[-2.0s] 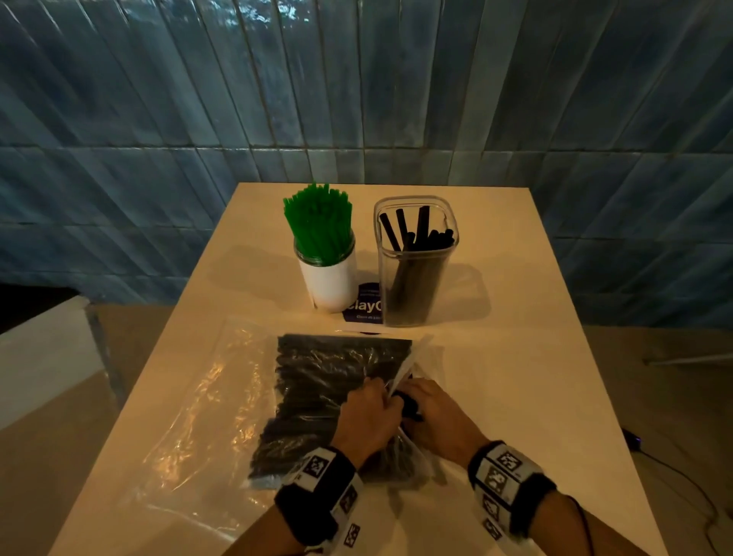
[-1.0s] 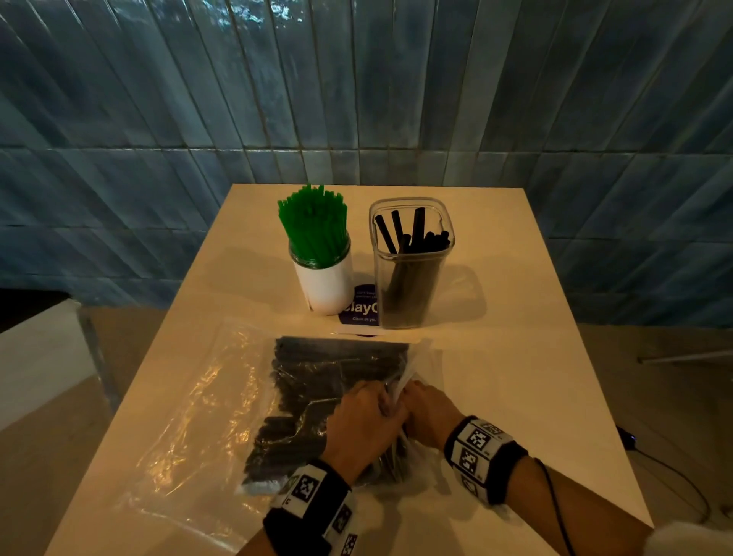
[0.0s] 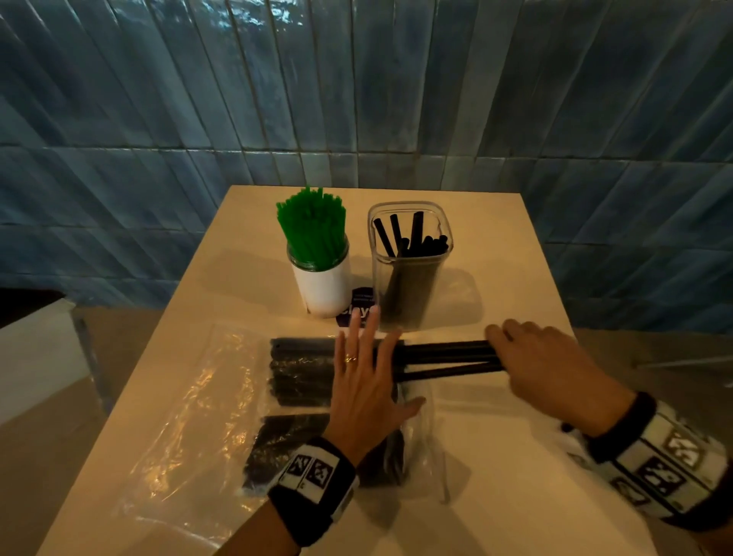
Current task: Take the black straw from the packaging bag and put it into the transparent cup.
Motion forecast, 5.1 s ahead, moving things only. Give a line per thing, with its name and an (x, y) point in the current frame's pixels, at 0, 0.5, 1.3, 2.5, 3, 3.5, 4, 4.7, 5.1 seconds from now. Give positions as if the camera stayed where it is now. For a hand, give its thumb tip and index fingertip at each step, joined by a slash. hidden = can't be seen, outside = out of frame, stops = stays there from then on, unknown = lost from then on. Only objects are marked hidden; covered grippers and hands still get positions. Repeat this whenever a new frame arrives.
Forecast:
transparent plastic cup: (408, 269) (408, 269) (408, 269) (420, 307) (421, 305) (426, 303) (425, 294) (407, 268) (407, 269)
bunch of black straws: (452, 358) (415, 357) (600, 227) (431, 318) hidden hidden hidden hidden hidden
left hand: (426, 399)/(397, 331) (406, 369)/(400, 353) (406, 266)/(382, 239) (416, 350)/(382, 301) (417, 355)/(384, 306) (419, 347)/(389, 299) (420, 339)/(388, 295) (395, 287)/(360, 245) (450, 411)/(401, 359)
right hand: (524, 373)/(498, 348) (402, 330)/(406, 317) (716, 135)/(675, 155) (411, 310)/(414, 290) (394, 340)/(384, 312) (401, 329)/(401, 326) (393, 306)/(402, 307) (371, 258)/(385, 245) (390, 261)/(396, 225)

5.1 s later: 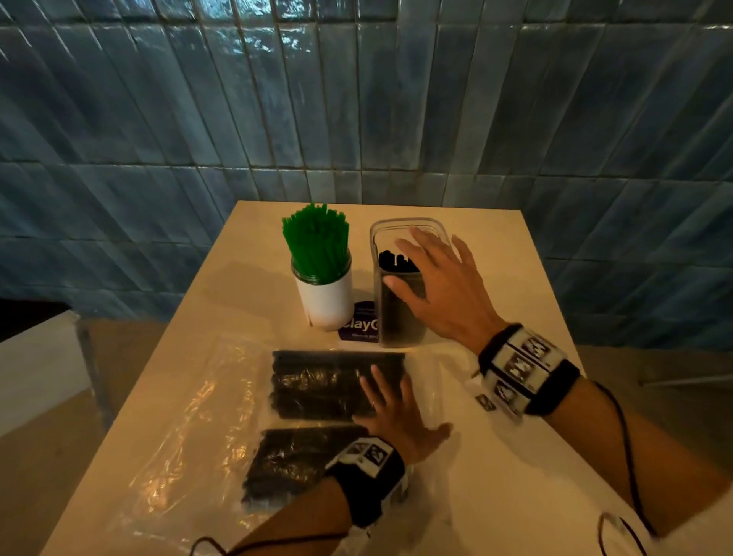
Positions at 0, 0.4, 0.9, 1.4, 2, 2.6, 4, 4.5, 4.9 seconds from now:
transparent plastic cup: (407, 283) (407, 283) (407, 283) (407, 283) (407, 283) (407, 283) (407, 283) (410, 280) (422, 302)
bunch of black straws: hidden hidden hidden hidden (483, 408) (448, 357) (511, 278) (593, 195) (496, 252)
left hand: (452, 426)/(403, 373) (417, 400)/(407, 400) (420, 386)/(413, 391) (421, 386)/(412, 389) (421, 395)/(410, 407) (423, 372)/(415, 357) (395, 283)/(394, 289) (425, 279)/(375, 207) (439, 347)/(386, 249)
right hand: (392, 275)/(399, 240) (446, 411)/(431, 419) (388, 400)/(379, 397) (397, 415)/(391, 407) (545, 403)/(530, 394) (446, 372)/(442, 323) (564, 199)/(575, 211) (723, 83)/(693, 107) (560, 182)/(561, 191)

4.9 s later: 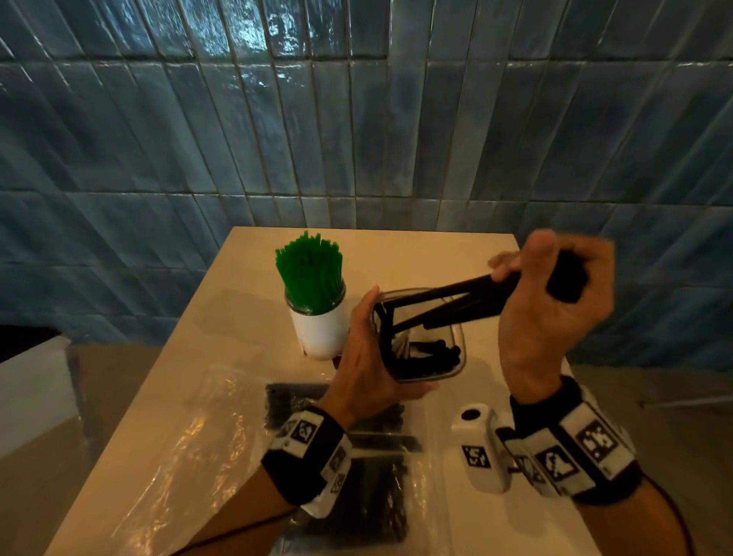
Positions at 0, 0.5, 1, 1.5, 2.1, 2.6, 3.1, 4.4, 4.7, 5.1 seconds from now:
transparent plastic cup: (417, 334) (422, 363) (425, 359) (422, 359) (427, 369) (425, 362) (406, 318) (400, 310) stops
bunch of black straws: (487, 298) (501, 335) (481, 343) (418, 357) (409, 382) hidden hidden hidden hidden hidden
left hand: (434, 383)/(378, 284) (441, 409)/(386, 314) (444, 411)/(389, 316) (440, 414)/(389, 314) (444, 431)/(393, 324) (441, 418)/(391, 316) (406, 322)/(370, 255) (421, 464)/(397, 438) (414, 433)/(400, 425) (413, 435)/(399, 431)
right hand: (547, 232)/(549, 238) (588, 290)/(597, 292) (524, 291)/(525, 293) (387, 368)/(416, 333) (394, 410)/(383, 369) (389, 377)/(385, 370) (373, 301)/(383, 311) (415, 442)/(404, 444) (375, 439)/(370, 427) (392, 451)/(394, 440)

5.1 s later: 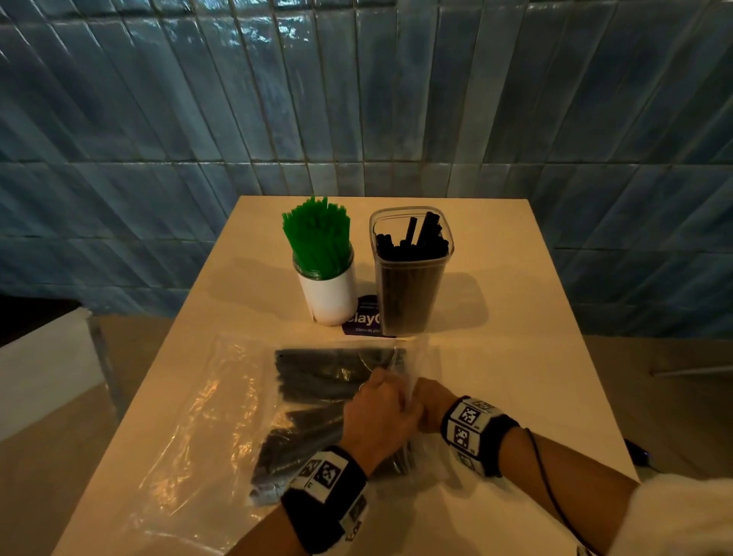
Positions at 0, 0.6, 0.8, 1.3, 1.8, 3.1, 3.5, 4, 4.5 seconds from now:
transparent plastic cup: (409, 273) (409, 273) (409, 273) (409, 273) (409, 273) (410, 274) (419, 287) (425, 299) (427, 301)
bunch of black straws: hidden (457, 391) (524, 361) (451, 358) (454, 359) (601, 164) (516, 215) (543, 230) (565, 221)
left hand: (421, 394)/(408, 391) (422, 394)/(410, 389) (431, 410)/(414, 405) (427, 367)/(415, 356) (453, 380)/(448, 360) (401, 284)/(388, 262) (413, 320)/(402, 311) (418, 343)/(410, 325) (421, 346)/(418, 322)
right hand: (401, 410)/(402, 401) (503, 386)/(487, 362) (573, 365)/(569, 350) (460, 379)/(465, 343) (431, 347)/(461, 287) outside/(724, 68) (622, 111)/(604, 135) (659, 118)/(642, 142) (701, 100)/(683, 124)

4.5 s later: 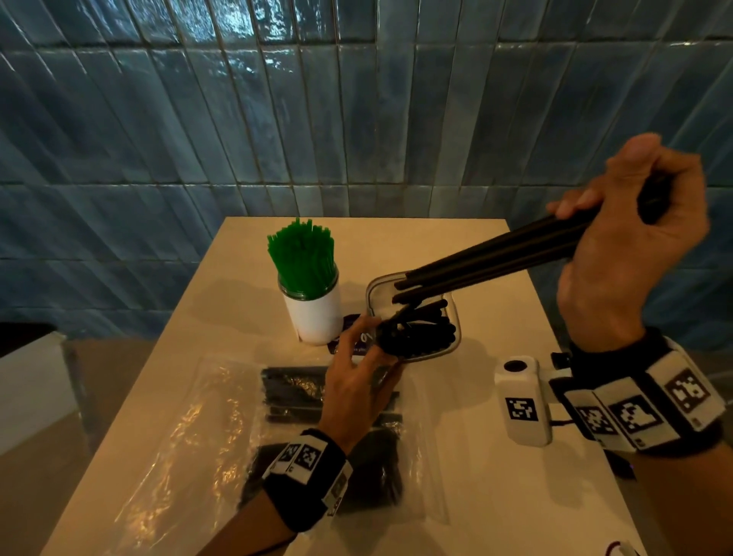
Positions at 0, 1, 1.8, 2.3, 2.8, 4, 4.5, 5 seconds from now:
transparent plastic cup: (410, 320) (405, 314) (394, 295) (389, 291) stops
bunch of black straws: (530, 245) (400, 322) hidden hidden hidden hidden hidden hidden
bunch of black straws: hidden hidden hidden hidden hidden (380, 412) (495, 394) (442, 390)
left hand: (404, 364)/(401, 341) (407, 355)/(396, 335) (389, 308)/(376, 289) (406, 381)/(376, 344) (405, 423)/(387, 405) (349, 479)/(303, 401) (359, 464)/(315, 386) (414, 411)/(387, 337)
right hand: (637, 142)/(624, 161) (380, 309)/(389, 278) (369, 273)/(362, 262) (358, 272)/(356, 249) (449, 381)/(436, 370) (414, 415)/(413, 400) (554, 415)/(548, 413) (492, 395)/(476, 373)

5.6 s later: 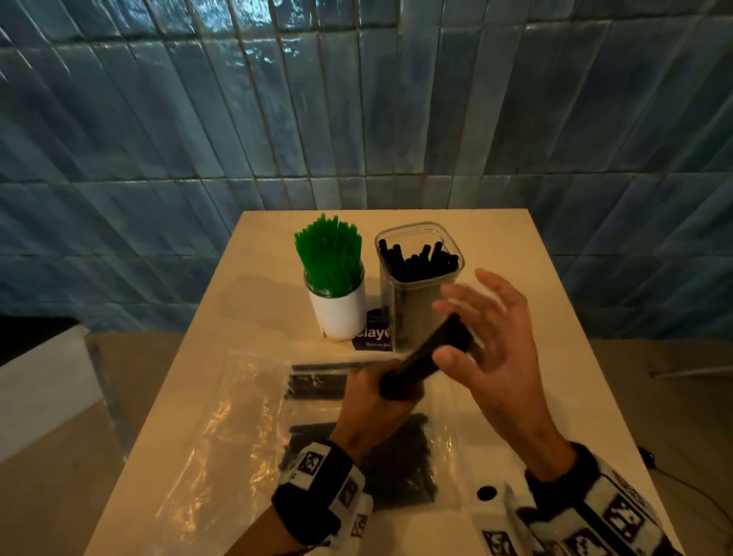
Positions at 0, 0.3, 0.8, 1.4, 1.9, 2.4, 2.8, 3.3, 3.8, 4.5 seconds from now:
transparent plastic cup: (417, 289) (417, 289) (417, 289) (429, 303) (437, 329) (436, 329) (429, 321) (431, 301) (426, 285) (427, 287)
bunch of black straws: (426, 359) (462, 345) (496, 284) (530, 174) (509, 264) (487, 271) (441, 308) hidden hidden hidden
left hand: (420, 383)/(424, 373) (409, 370)/(421, 368) (396, 299)/(399, 294) (432, 339)/(394, 259) (430, 370)/(400, 277) (429, 368)/(402, 284) (431, 358)/(400, 274) (428, 315)/(397, 252) (414, 291)/(384, 227) (390, 510)/(370, 412)
right hand: (439, 359)/(463, 279) (450, 320)/(445, 333) (493, 269)/(487, 280) (526, 143)/(514, 156) (497, 251)/(481, 257) (457, 251)/(458, 255) (425, 289)/(421, 264) (378, 311)/(406, 261) (385, 273)/(403, 237) (445, 410)/(447, 402)

